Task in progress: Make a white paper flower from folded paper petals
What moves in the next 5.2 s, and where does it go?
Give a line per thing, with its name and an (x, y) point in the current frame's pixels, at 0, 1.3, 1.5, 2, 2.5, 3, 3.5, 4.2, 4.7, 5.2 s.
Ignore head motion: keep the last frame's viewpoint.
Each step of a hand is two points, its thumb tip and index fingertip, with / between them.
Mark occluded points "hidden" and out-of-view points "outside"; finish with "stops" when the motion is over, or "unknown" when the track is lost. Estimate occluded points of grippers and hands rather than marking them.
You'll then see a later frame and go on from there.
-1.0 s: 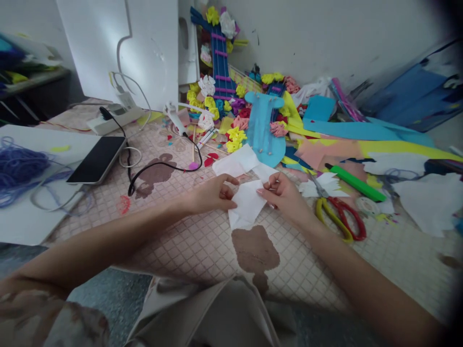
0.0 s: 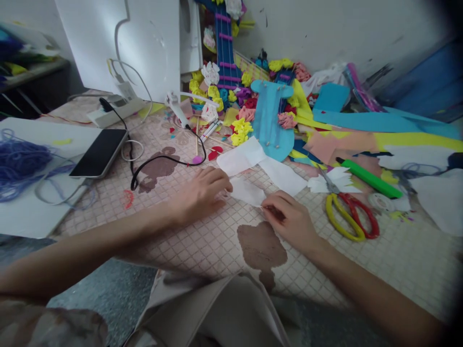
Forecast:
white paper piece: (247, 193) (244, 204) (244, 204) (244, 203) (244, 203) (244, 202) (244, 202) (244, 202) (246, 204) (240, 202)
left hand: (224, 198)/(230, 193) (224, 208)/(224, 211) (226, 209)/(224, 210) (227, 208)/(224, 209) (228, 206)/(223, 208) (228, 206)/(223, 208) (230, 208)/(232, 208) (227, 205)/(229, 208) (241, 211)/(232, 208) (227, 206)/(226, 190)
right hand: (265, 209)/(262, 211) (265, 217)/(260, 218) (265, 217)/(261, 219) (264, 216)/(264, 220) (262, 214)/(263, 219) (263, 214)/(264, 218) (259, 214)/(258, 216) (265, 215)/(259, 215) stops

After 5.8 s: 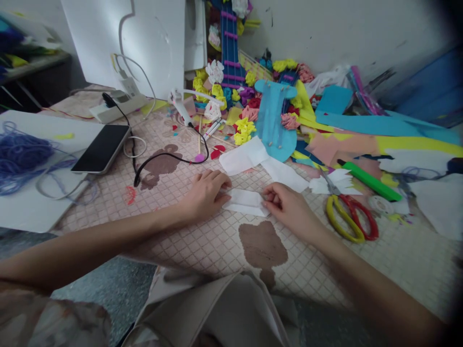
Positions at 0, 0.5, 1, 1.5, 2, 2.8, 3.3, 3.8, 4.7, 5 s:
left hand: (228, 196)/(230, 189) (229, 195)/(229, 193) (228, 195)/(228, 194) (228, 194)/(230, 195) (229, 194)/(228, 198) (227, 198)/(228, 199) (231, 194)/(231, 195) (230, 195)/(228, 198) (231, 209)/(227, 210) (228, 210)/(232, 208)
right hand: (268, 202)/(264, 197) (264, 202)/(264, 202) (267, 203)/(264, 204) (266, 204)/(260, 204) (267, 206)/(263, 210) (271, 210)/(260, 208) (268, 205)/(259, 203) (270, 207)/(260, 207) (271, 210)/(261, 206) (274, 208)/(250, 196)

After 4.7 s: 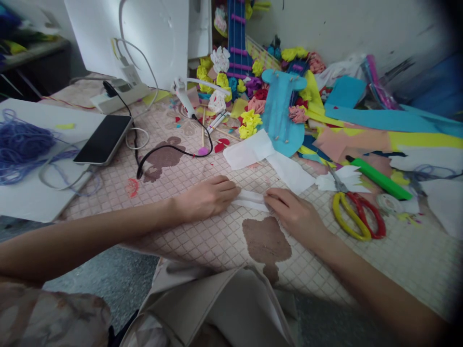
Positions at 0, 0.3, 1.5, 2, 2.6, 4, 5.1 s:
left hand: (235, 203)/(230, 204) (232, 204)/(236, 202) (226, 200)/(238, 199) (237, 201)/(236, 202) (234, 198)/(242, 197) (236, 194)/(235, 195) (230, 195)/(234, 194)
right hand: (276, 206)/(265, 202) (279, 204)/(254, 191) (284, 208)/(264, 196) (282, 207)/(264, 197) (269, 217)/(257, 206) (268, 204)/(261, 206) (274, 207)/(257, 198)

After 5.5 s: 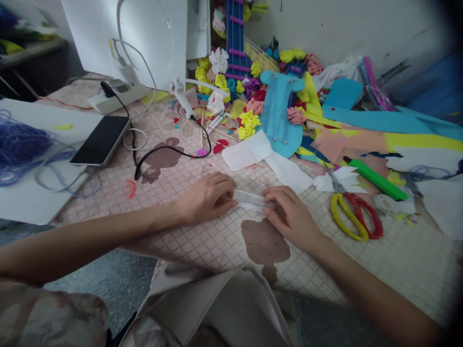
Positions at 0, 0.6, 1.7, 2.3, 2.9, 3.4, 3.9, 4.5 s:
right hand: (266, 209)/(265, 204) (265, 214)/(254, 209) (268, 205)/(263, 207) (267, 203)/(258, 204) (266, 207)/(258, 206) (267, 211)/(256, 207) (265, 205)/(245, 196) (272, 212)/(257, 202)

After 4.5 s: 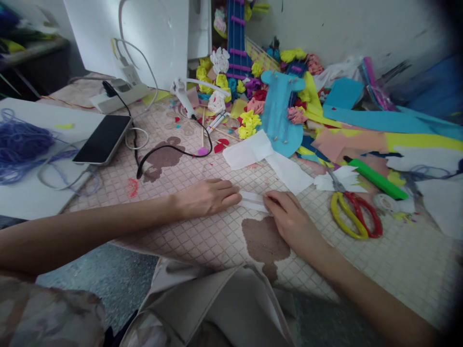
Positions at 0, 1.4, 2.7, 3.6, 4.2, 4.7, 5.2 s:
white paper piece: (251, 200) (248, 200) (249, 196) (247, 196) (258, 190) (264, 188) (263, 185)
left hand: (234, 202)/(237, 201) (236, 200)/(239, 200) (233, 190)/(234, 194) (229, 190)/(231, 191) (256, 188)/(260, 188) (262, 185)/(261, 188) (258, 182)/(258, 185)
right hand: (273, 210)/(257, 201) (264, 214)/(254, 208) (268, 198)/(267, 202) (264, 198)/(267, 199) (268, 191)/(264, 186) (263, 186)/(266, 187) (276, 180)/(273, 176)

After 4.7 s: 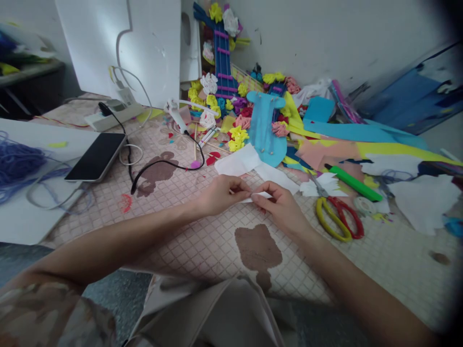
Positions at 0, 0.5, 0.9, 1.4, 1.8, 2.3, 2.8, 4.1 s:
white paper piece: (253, 198) (252, 195) (246, 196) (249, 196) (253, 192) (275, 184) (336, 171) hidden
white paper piece: (277, 177) (277, 177) (277, 177) (277, 177) (277, 177) (277, 177) (277, 177) (302, 187)
left hand: (251, 195)/(251, 198) (247, 193)/(248, 195) (240, 195)/(241, 198) (250, 205)/(245, 204) (245, 201)/(250, 194) (264, 182)/(262, 188) (329, 169)/(326, 174) (285, 178)/(286, 180)
right hand: (252, 196)/(256, 196) (264, 190)/(261, 186) (261, 194)/(264, 197) (262, 196)/(265, 199) (268, 193)/(271, 196) (313, 193)/(310, 196) (328, 209)/(336, 202) (326, 206)/(334, 200)

